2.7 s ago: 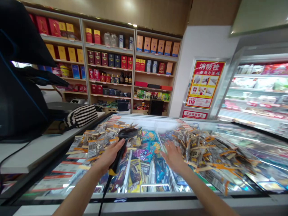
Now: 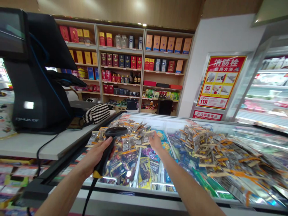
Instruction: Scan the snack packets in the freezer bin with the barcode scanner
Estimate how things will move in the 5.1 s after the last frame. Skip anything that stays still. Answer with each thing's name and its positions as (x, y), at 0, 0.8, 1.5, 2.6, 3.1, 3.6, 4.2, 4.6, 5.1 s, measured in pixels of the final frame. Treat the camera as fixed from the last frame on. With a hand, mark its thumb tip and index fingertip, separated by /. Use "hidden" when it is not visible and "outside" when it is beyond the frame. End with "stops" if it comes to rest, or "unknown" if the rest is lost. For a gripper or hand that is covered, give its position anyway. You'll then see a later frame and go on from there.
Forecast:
black and yellow barcode scanner: (108, 147) (129, 148) (142, 144) (138, 146) (111, 142) (106, 146) (131, 147) (127, 146) (127, 148)
clear and orange snack packet: hidden (198, 137) (182, 138) (167, 132) (156, 136) (146, 140) hidden hidden hidden
clear and orange snack packet: hidden hidden (189, 192) (189, 192) (189, 192) (189, 192) (185, 182) (180, 146) (176, 141)
left hand: (113, 138)/(114, 148) (134, 141)/(134, 152) (145, 136)/(146, 146) (142, 137)/(142, 148) (116, 133)/(116, 142) (111, 136)/(112, 146) (134, 139)/(136, 150) (131, 138)/(133, 150) (130, 139)/(132, 150)

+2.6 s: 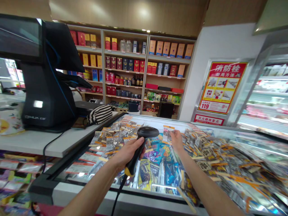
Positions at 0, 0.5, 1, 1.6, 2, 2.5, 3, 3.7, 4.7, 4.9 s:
black and yellow barcode scanner: (140, 146) (115, 142) (110, 145) (133, 147) (130, 146) (129, 148) (129, 148) (126, 148) (135, 151) (138, 151)
clear and orange snack packet: (168, 134) (157, 138) (147, 141) hidden hidden hidden hidden hidden hidden hidden
clear and orange snack packet: (189, 191) (189, 191) (189, 191) (184, 184) (180, 149) (176, 144) (165, 145) (170, 157) (170, 139) (169, 139)
left hand: (145, 138)/(144, 148) (119, 133)/(119, 142) (114, 136)/(115, 146) (136, 140)/(138, 151) (133, 139)/(135, 150) (133, 139)/(134, 151) (133, 140)/(134, 151) (131, 140)/(131, 150) (140, 142)/(140, 153) (143, 142)/(142, 153)

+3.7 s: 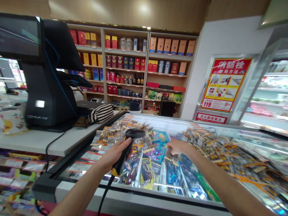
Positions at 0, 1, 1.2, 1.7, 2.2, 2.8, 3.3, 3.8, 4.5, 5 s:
black and yellow barcode scanner: (127, 148) (136, 151) (139, 150) (139, 150) (142, 142) (149, 146) (116, 139) (110, 140) (138, 145) (139, 147)
clear and orange snack packet: (171, 156) (172, 138) (171, 138) (171, 138) (173, 138) (174, 137) (159, 137) (145, 137) hidden hidden
clear and orange snack packet: hidden hidden hidden hidden hidden hidden hidden hidden (185, 155) (174, 139)
left hand: (132, 139)/(132, 149) (142, 141)/(141, 152) (144, 141)/(144, 152) (143, 140)/(143, 149) (145, 135)/(147, 145) (154, 139)/(155, 147) (119, 132)/(120, 140) (114, 132)/(115, 140) (142, 137)/(142, 146) (143, 139)/(143, 148)
right hand: (174, 153)/(169, 152) (172, 138)/(173, 136) (171, 139)/(173, 136) (172, 138)/(174, 136) (174, 138)/(176, 137) (174, 137)/(176, 136) unknown

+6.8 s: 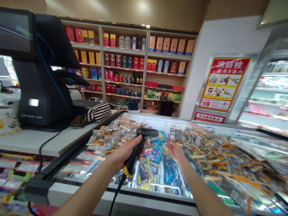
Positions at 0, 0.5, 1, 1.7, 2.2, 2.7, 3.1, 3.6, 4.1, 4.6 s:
black and yellow barcode scanner: (139, 147) (138, 145) (138, 144) (133, 143) (103, 141) (113, 143) (129, 143) (132, 145) (134, 150) (139, 150)
clear and orange snack packet: (176, 134) (175, 134) (173, 135) (169, 135) (148, 132) (144, 136) hidden hidden hidden hidden
clear and orange snack packet: hidden hidden hidden hidden hidden hidden (198, 139) (192, 142) (171, 139) (169, 138)
left hand: (142, 136)/(146, 144) (142, 134)/(145, 143) (142, 136)/(144, 146) (137, 136)/(137, 145) (107, 134)/(109, 143) (118, 134)/(118, 144) (133, 136)/(133, 145) (136, 137)/(137, 148) (139, 140)/(138, 152) (144, 141)/(142, 151)
right hand: (170, 141)/(171, 139) (169, 141)/(170, 139) (169, 142)/(170, 140) (168, 145)/(169, 145) (150, 137)/(151, 139) (153, 133)/(152, 133) (194, 139)/(196, 139) (192, 142)/(198, 135) (172, 139)/(172, 136) (169, 139)/(170, 136)

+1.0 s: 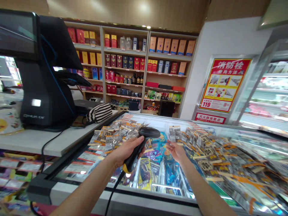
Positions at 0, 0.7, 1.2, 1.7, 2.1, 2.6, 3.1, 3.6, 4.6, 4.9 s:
black and yellow barcode scanner: (140, 145) (135, 143) (105, 141) (115, 143) (131, 143) (134, 146) (136, 150) (141, 150) (113, 144) (114, 145)
clear and orange snack packet: (174, 135) (170, 136) (149, 132) (145, 136) hidden hidden hidden hidden hidden hidden
clear and orange snack packet: hidden hidden hidden hidden (199, 140) (193, 143) (172, 139) (170, 139) (155, 137) (145, 139)
left hand: (144, 136)/(145, 146) (139, 136)/(139, 145) (109, 134)/(111, 143) (120, 135)/(120, 144) (135, 136)/(135, 145) (138, 137)/(139, 149) (140, 141)/(140, 152) (146, 142)/(144, 151) (118, 136)/(118, 147) (119, 137)/(119, 148)
right hand: (170, 143)/(171, 141) (169, 145)/(170, 146) (151, 138)/(152, 139) (154, 134)/(153, 133) (195, 140)/(197, 140) (193, 142)/(199, 136) (173, 139)/(173, 136) (170, 140)/(171, 137) (156, 134)/(156, 132) (145, 132)/(150, 131)

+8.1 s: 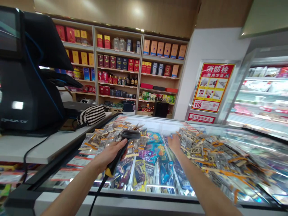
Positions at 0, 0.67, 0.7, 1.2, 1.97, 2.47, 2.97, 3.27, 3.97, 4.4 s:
black and yellow barcode scanner: (122, 148) (127, 149) (127, 149) (128, 152) (129, 149) (130, 149) (106, 146) (103, 149) (130, 148) (131, 149)
clear and orange snack packet: hidden (187, 142) (186, 142) (167, 137) (161, 138) (162, 139) (144, 140) (134, 140) hidden hidden
left hand: (128, 139)/(128, 152) (132, 141)/(132, 152) (132, 141)/(132, 153) (133, 142)/(133, 154) (133, 141)/(134, 153) (133, 141)/(135, 151) (112, 137)/(113, 148) (107, 140)/(109, 151) (136, 140)/(135, 151) (136, 141)/(135, 152)
right hand: (168, 136)/(171, 134) (186, 144)/(191, 139) (186, 143)/(191, 139) (165, 136)/(165, 135) (160, 137)/(160, 135) (160, 137)/(160, 136) unknown

